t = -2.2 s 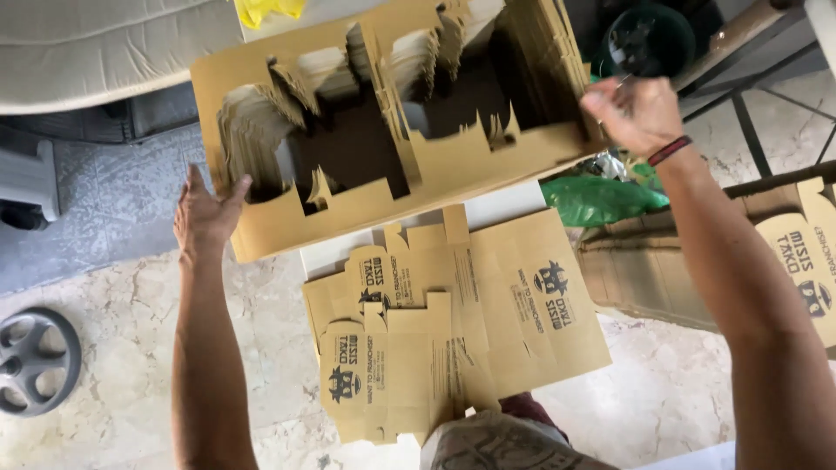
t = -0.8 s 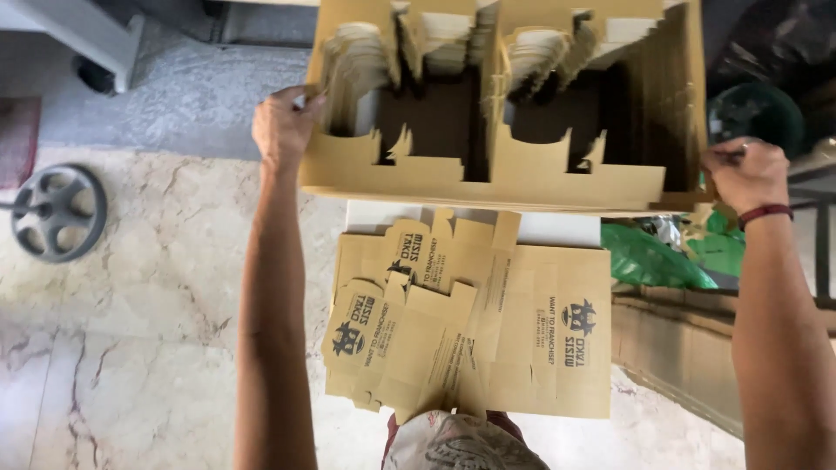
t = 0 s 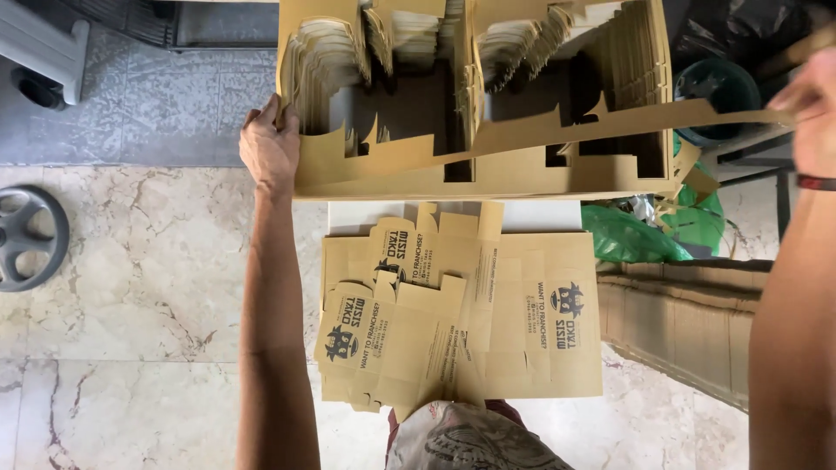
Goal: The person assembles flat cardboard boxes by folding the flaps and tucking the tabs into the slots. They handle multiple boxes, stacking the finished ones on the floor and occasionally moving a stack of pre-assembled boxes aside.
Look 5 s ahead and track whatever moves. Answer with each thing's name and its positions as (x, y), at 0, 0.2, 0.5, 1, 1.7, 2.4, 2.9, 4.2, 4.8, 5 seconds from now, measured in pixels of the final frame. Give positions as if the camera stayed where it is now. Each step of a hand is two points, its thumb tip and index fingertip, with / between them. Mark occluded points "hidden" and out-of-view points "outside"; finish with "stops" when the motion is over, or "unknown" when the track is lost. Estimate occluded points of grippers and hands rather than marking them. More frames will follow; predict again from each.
cardboard cut-out waste frame: (473, 72) (473, 83) (476, 83) (459, 96) (449, 97) (451, 92) (459, 152) stops
left hand: (289, 108)/(281, 96) (290, 108)/(282, 94) (317, 85)/(264, 63) (475, 61)/(467, 52) (485, 50)/(464, 56) (491, 52)/(465, 52) (494, 76)/(456, 49) (336, 245)/(302, 207) (358, 358)/(318, 330) (354, 359)/(318, 334)
right hand: (799, 74)/(800, 46) (689, 144)/(695, 120) (664, 112)/(686, 102) (670, 105)/(672, 96) (664, 106)/(675, 102) (670, 88)/(686, 82) (660, 107)/(681, 103) (593, 265)/(609, 245) (436, 327)/(456, 309) (430, 320)/(450, 305)

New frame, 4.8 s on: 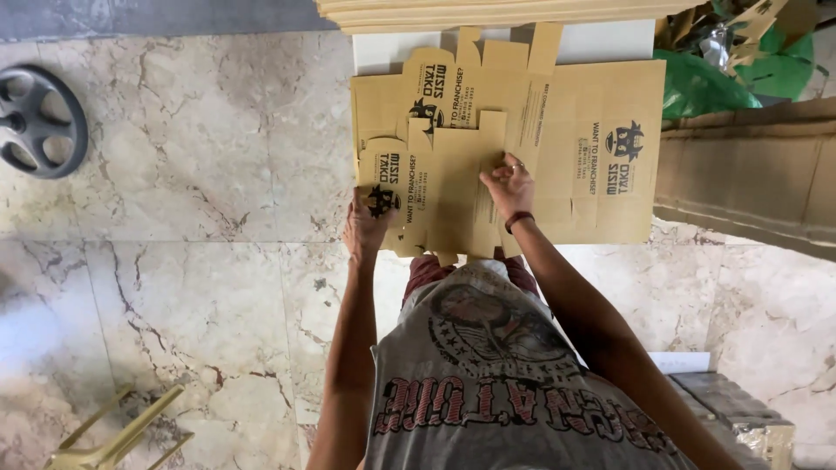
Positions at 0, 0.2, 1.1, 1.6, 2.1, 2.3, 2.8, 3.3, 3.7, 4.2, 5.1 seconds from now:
flat printed box blank: (438, 185) (434, 184) (438, 193) (453, 188) (452, 199) (451, 202) (405, 231) (393, 232) (414, 214) (441, 174) (451, 138)
flat printed box blank: (477, 91) (477, 91) (477, 91) (487, 85) (451, 102) (427, 103) (445, 158) (471, 176) (468, 138) hidden hidden
left hand: (400, 207)/(357, 181) (397, 206)/(357, 183) (405, 169)/(374, 133) (436, 68)/(415, 58) (386, 115)/(383, 95) (368, 129)/(368, 116) (352, 147)/(347, 134) (361, 231)/(353, 231) (354, 216)/(354, 204) (388, 147)/(368, 129) (393, 160)/(391, 141)
right hand: (479, 177)/(501, 159) (473, 171)/(494, 156) (474, 172)/(497, 142) (481, 165)/(504, 141) (523, 167)/(533, 154) (532, 144)/(540, 139) (539, 133)/(539, 125) (546, 126)/(552, 112) (442, 156)/(453, 144) (502, 163)/(512, 158) (489, 131)/(518, 114)

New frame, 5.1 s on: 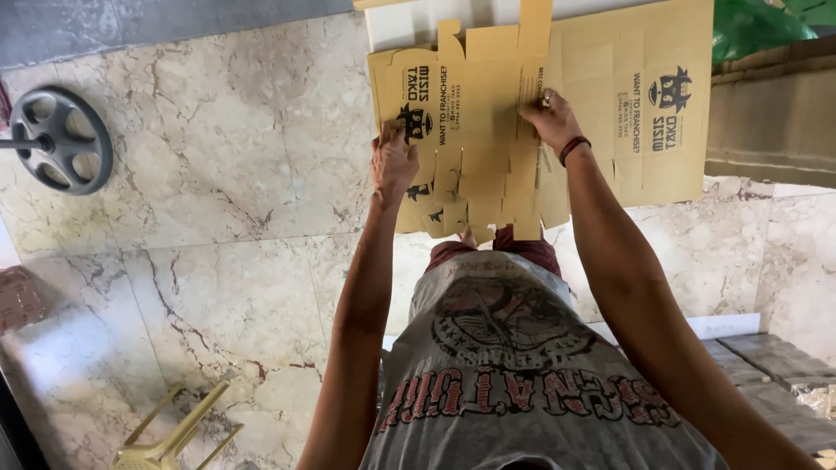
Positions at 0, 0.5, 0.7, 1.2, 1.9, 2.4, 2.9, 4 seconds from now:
flat printed box blank: (473, 117) (487, 156) (492, 162) (507, 182) (507, 198) outside outside outside
left hand: (414, 146)/(410, 127) (433, 139)/(426, 96) (446, 150)/(438, 120) (482, 145)/(477, 108) (451, 172)/(459, 152) outside outside (615, 128)/(621, 100)
right hand: (511, 106)/(541, 85) (541, 140)/(549, 106) (541, 170)/(552, 145) (525, 227)/(524, 240) (545, 229)/(542, 229) outside outside (701, 218)/(706, 211)

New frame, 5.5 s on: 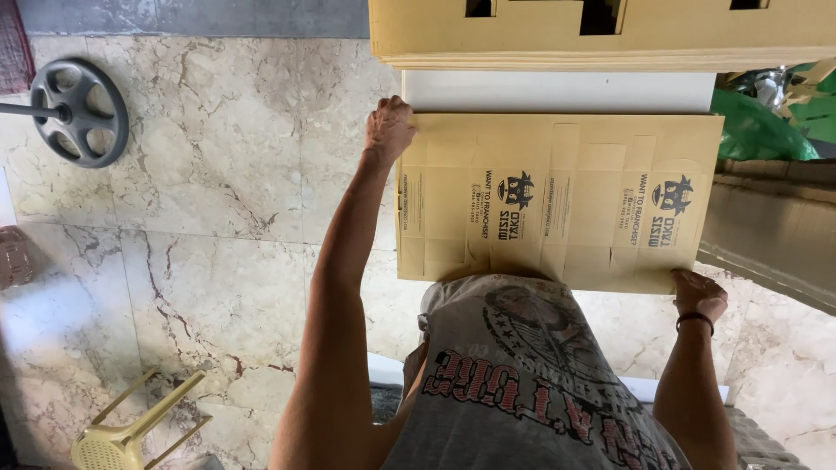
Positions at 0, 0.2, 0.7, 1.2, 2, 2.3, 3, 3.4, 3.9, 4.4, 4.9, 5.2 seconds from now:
large printed die-cut cardboard sheet: (555, 200) (552, 201) (551, 197) (548, 198) (535, 199) (540, 199) (552, 204) (554, 196) (559, 199) (560, 192) (573, 200) (539, 232)
left hand: (412, 128)/(408, 119) (416, 129)/(407, 118) (414, 128)/(406, 120) (411, 126)/(404, 110) (407, 196)/(402, 193) (411, 229)/(415, 230) (364, 282)/(394, 248) (414, 269)/(428, 250) (446, 269)/(455, 257) (472, 248)/(471, 240) (457, 256)/(451, 246) (479, 294)/(468, 281)
right hand: (671, 270)/(678, 270) (671, 271)/(675, 273) (668, 269)/(678, 275) (668, 270)/(677, 277) (666, 256)/(676, 265) (669, 256)/(675, 263) (655, 252)/(678, 254) (656, 252)/(677, 253) (663, 291)/(622, 299) (674, 274)/(624, 268) (719, 278)/(708, 268) (661, 304)/(650, 295)

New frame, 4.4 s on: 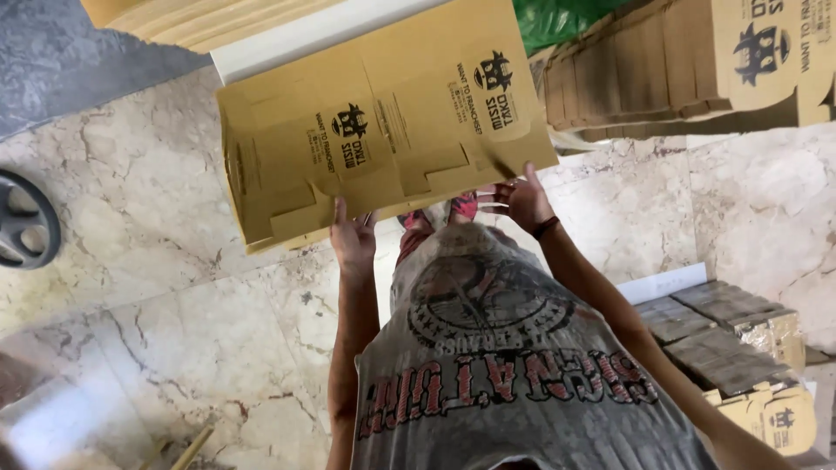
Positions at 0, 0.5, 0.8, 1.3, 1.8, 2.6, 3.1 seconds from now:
large printed die-cut cardboard sheet: (385, 120) (397, 122) (406, 170) (391, 158) (387, 151) (389, 153) (401, 164)
left hand: (337, 204)/(341, 198) (333, 217)/(329, 211) (380, 249)/(373, 243) (459, 183)/(438, 162) (500, 163)/(480, 103) (484, 160)/(501, 112) (443, 183)/(488, 149)
right hand: (526, 160)/(491, 175) (551, 146)/(551, 143) (540, 196)/(535, 194) (514, 170)/(526, 176) (519, 166)/(547, 182) (473, 62)/(497, 84) (563, 193)/(557, 204)

